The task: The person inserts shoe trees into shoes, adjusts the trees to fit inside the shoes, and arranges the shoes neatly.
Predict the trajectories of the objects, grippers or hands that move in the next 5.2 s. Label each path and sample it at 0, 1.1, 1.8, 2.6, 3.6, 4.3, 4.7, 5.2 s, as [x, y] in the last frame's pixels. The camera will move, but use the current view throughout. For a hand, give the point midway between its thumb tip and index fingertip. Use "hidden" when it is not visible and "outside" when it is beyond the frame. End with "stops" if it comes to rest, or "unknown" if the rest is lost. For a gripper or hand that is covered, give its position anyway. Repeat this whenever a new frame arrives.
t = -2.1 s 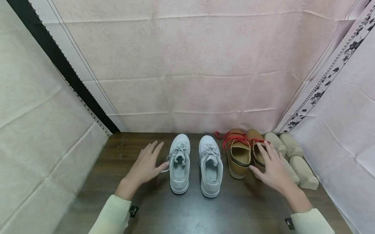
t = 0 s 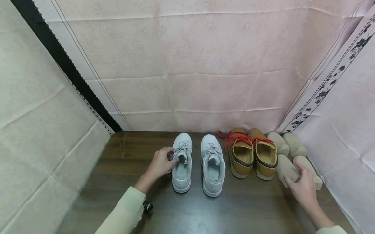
beige foam shoe tree: [287, 170] [287, 170] [286, 170] [288, 168] [291, 152] [276, 147] [264, 145] [251, 146]
right hand: [291, 169] [292, 175] [291, 176] [296, 175] [299, 162] [285, 154] [274, 151] [261, 150]

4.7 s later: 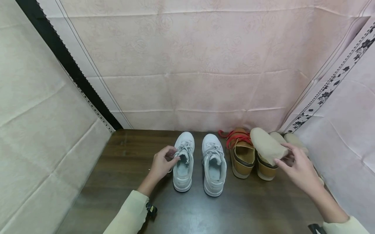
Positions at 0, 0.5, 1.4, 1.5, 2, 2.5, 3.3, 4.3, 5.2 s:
beige foam shoe tree: [267, 146] [255, 146] [234, 153] [232, 154] [220, 158] [210, 162] [196, 169] [188, 169] [181, 166]
right hand: [276, 151] [263, 150] [245, 156] [243, 157] [232, 160] [221, 163] [205, 166] [195, 165] [184, 162]

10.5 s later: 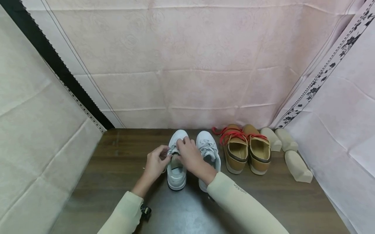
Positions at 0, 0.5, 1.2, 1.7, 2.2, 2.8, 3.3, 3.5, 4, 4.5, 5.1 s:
left hand: [169, 153] [170, 153] [171, 149] [181, 147] [195, 150] [203, 152] stops
right hand: [175, 154] [176, 153] [195, 149] [215, 151] [238, 149] [273, 151] [292, 157] [296, 158] [301, 166] [303, 171] [303, 172]

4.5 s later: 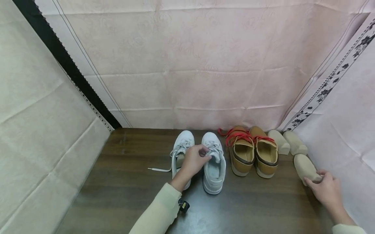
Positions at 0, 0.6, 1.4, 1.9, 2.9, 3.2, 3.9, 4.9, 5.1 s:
beige foam shoe tree: [306, 169] [307, 170] [310, 167] [309, 159] [292, 150] [286, 148] [265, 150] [242, 153] [240, 155]
right hand: [312, 175] [312, 176] [315, 174] [313, 167] [297, 156] [292, 155] [273, 152] [252, 152] [250, 153]

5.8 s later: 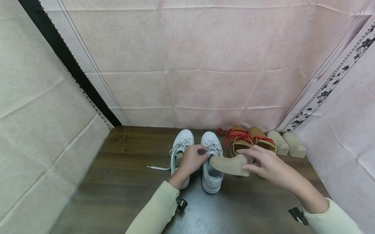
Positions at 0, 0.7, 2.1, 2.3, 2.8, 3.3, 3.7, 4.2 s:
beige foam shoe tree: [229, 165] [221, 166] [214, 164] stops
right hand: [237, 160] [225, 160] [212, 159] stops

